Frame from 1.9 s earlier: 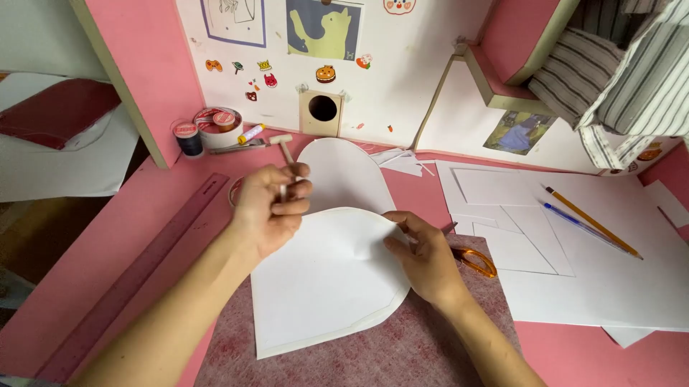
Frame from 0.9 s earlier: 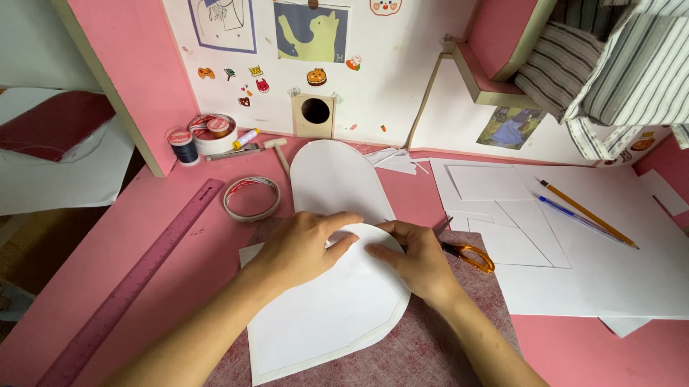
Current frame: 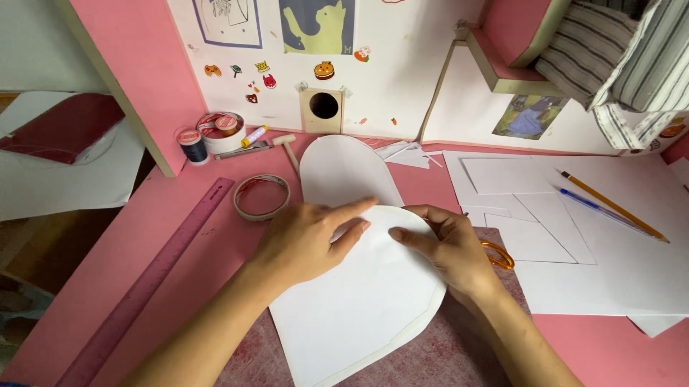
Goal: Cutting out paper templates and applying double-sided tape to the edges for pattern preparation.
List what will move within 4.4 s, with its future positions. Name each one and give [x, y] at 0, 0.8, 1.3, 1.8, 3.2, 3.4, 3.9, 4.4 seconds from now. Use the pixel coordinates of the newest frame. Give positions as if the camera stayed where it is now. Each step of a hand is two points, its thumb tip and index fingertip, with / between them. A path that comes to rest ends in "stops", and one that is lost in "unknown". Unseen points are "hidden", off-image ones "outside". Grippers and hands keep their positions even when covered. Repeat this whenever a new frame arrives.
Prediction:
arch-shaped white paper template with taped edges: [350, 292] [331, 297] [327, 298] [325, 302] [330, 306] stops
bunch of white tape backing strips: [338, 240] [342, 239] [351, 249] stops
left hand: [360, 225]/[376, 201] [374, 223]/[383, 210] [381, 238]/[394, 225] [380, 237]/[390, 233] stops
right hand: [381, 234]/[385, 217] [382, 234]/[385, 231] [388, 241]/[386, 241] [386, 244]/[388, 242] [385, 244]/[385, 240] [385, 246]/[385, 240] stops

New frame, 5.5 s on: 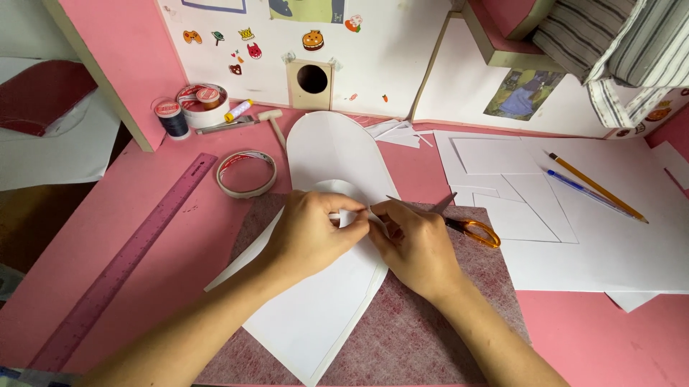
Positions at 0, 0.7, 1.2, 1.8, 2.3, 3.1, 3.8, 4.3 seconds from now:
arch-shaped white paper template with taped edges: [310, 284] [313, 257] [315, 276] [306, 273] [306, 265] [342, 275] [330, 271] [331, 272]
bunch of white tape backing strips: [336, 217] [253, 154] [313, 201] [305, 189] [298, 179] [322, 204] [342, 226] [336, 222]
left hand: [362, 213]/[366, 212] [229, 129]/[234, 140] [324, 174]/[311, 188] [309, 128]/[297, 164] [324, 161]/[317, 172] [310, 179]/[310, 183] [353, 203]/[364, 192] [352, 199]/[363, 189]
right hand: [371, 225]/[370, 216] [386, 193]/[372, 194] [382, 208]/[366, 204] [370, 208]/[360, 197] [361, 196]/[351, 187] [367, 209]/[366, 202] [369, 210]/[368, 206] [372, 208]/[367, 208]

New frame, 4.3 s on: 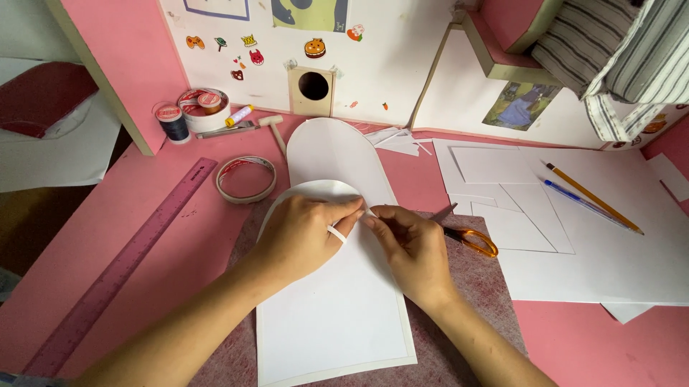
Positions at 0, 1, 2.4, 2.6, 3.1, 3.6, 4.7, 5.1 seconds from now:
arch-shaped white paper template with taped edges: [331, 284] [327, 285] [317, 285] [329, 282] [336, 273] [343, 272] [367, 233] [370, 232]
bunch of white tape backing strips: [337, 233] [339, 234] [343, 235] [309, 203] [298, 221] [305, 223] [253, 262] [282, 226]
left hand: [353, 211]/[364, 201] [353, 212]/[363, 205] [349, 215]/[353, 214] [341, 191]/[341, 190] [297, 189]/[298, 190] [325, 168]/[334, 212] [272, 269]/[274, 257] [302, 215]/[290, 218]
right hand: [372, 219]/[368, 219] [371, 215]/[363, 217] [362, 229]/[367, 206] [371, 221]/[378, 196] [373, 220]/[379, 187] [383, 223]/[388, 197] [425, 198]/[433, 180] [425, 193]/[432, 176]

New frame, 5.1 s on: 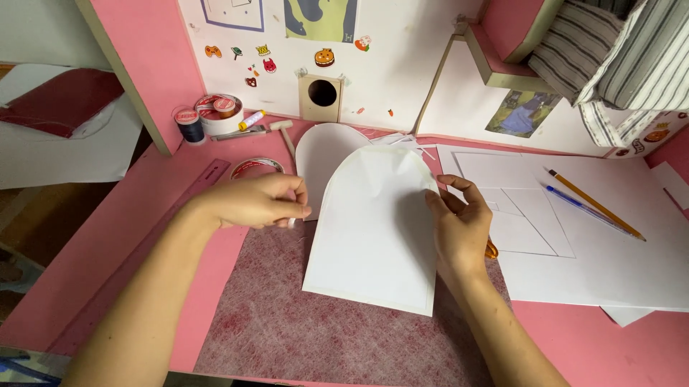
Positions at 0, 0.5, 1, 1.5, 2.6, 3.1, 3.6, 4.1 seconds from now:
arch-shaped white paper template with taped edges: [375, 231] [375, 242] [370, 248] [370, 252] [358, 238] [337, 205] [326, 205] [331, 210]
bunch of white tape backing strips: [292, 221] [292, 240] [287, 206] hidden [399, 138] stops
left hand: [310, 211]/[299, 215] [297, 242]/[292, 248] [294, 204]/[286, 211] [395, 116]/[388, 126] [345, 201]/[341, 140] [313, 176]/[302, 108] [364, 197]/[370, 185] [362, 195]/[369, 193]
right hand: [427, 194]/[435, 178] [425, 202]/[426, 186] [420, 210]/[415, 191] [423, 209]/[412, 196] [405, 195]/[409, 184] [377, 217]/[381, 194] [376, 227]/[365, 194] [386, 225]/[368, 199]

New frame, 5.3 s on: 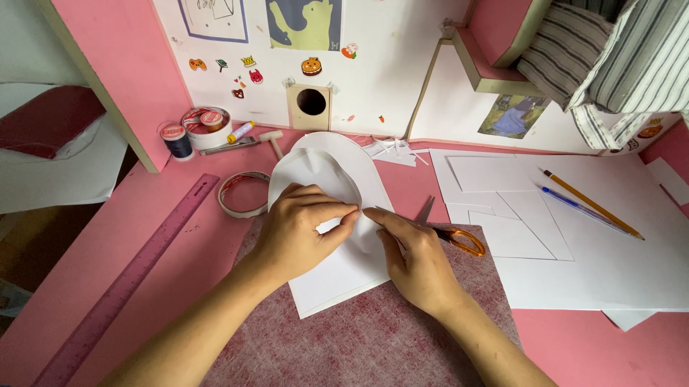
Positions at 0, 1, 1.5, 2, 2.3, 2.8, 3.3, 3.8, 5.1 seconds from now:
arch-shaped white paper template with taped edges: [326, 234] [336, 270] [328, 266] [327, 258] [325, 239] [338, 228] [341, 229] [341, 229] [358, 213]
left hand: [349, 212]/[358, 213] [362, 228]/[370, 220] [363, 233]/[368, 222] [359, 234]/[367, 224] [361, 223]/[370, 215] [362, 222]/[374, 208] [360, 221]/[376, 211] [359, 224]/[375, 213] [342, 196]/[313, 166]
right hand: [385, 234]/[364, 212] [374, 223]/[370, 224] [369, 228]/[362, 224] [377, 238]/[363, 206] [380, 238]/[367, 199] [377, 224]/[406, 215] [374, 227]/[405, 221] [376, 227]/[405, 225] [415, 200]/[442, 201]

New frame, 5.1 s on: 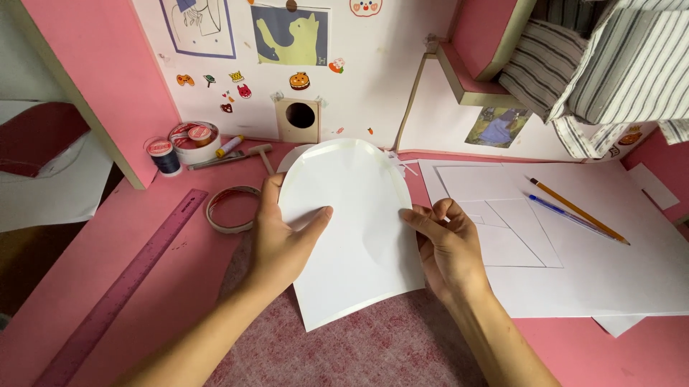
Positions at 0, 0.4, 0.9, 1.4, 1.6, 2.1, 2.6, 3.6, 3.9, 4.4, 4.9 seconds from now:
arch-shaped white paper template with taped edges: [349, 228] [347, 227] [337, 219] [335, 243] [330, 257] [330, 262] [327, 262] [319, 268] [321, 271] stops
single white tape backing strip: hidden hidden hidden hidden hidden hidden hidden [328, 204] [244, 210] [343, 255] hidden
left hand: [333, 211]/[303, 181] [329, 205]/[296, 178] [313, 197]/[282, 169] [317, 206]/[299, 150] [349, 223]/[358, 213] [344, 231]/[357, 232] [344, 234]/[356, 235] [316, 204]/[320, 198] [234, 174]/[231, 195] [361, 259]/[348, 273] [371, 296]/[377, 271]
right hand: [405, 213]/[433, 214] [405, 213]/[432, 218] [407, 215]/[418, 211] [382, 224]/[395, 215] [374, 233]/[390, 223] [364, 242]/[385, 235] [363, 241]/[381, 237] [372, 235]/[390, 232] [375, 236]/[389, 231] [365, 232]/[383, 229] [393, 233]/[377, 222]

